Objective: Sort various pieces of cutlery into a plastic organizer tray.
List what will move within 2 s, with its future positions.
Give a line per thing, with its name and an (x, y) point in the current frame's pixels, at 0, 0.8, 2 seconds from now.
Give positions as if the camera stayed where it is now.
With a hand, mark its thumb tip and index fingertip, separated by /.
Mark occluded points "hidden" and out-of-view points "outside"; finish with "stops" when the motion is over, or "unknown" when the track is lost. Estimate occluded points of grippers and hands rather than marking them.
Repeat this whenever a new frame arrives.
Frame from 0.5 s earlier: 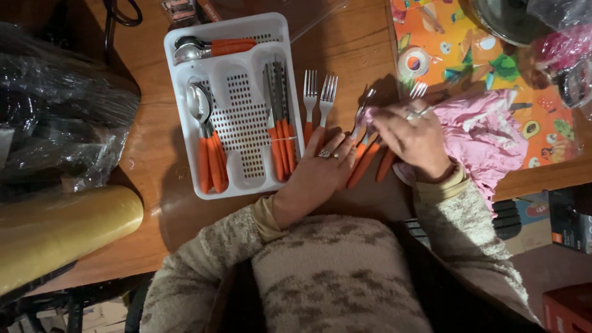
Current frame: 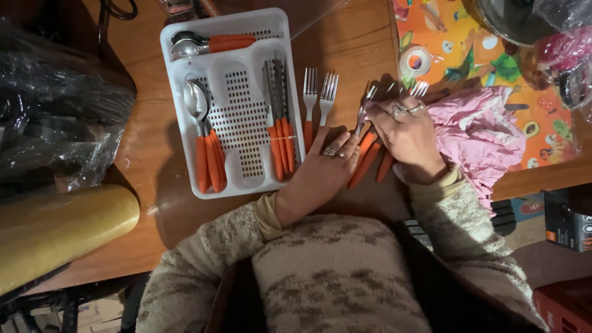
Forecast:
orange-handled fork: (357, 130) (360, 135) (360, 146)
orange-handled fork: (323, 119) (323, 119) (348, 138)
right hand: (374, 121)/(369, 109) (375, 115)/(373, 104) (369, 136)/(363, 128)

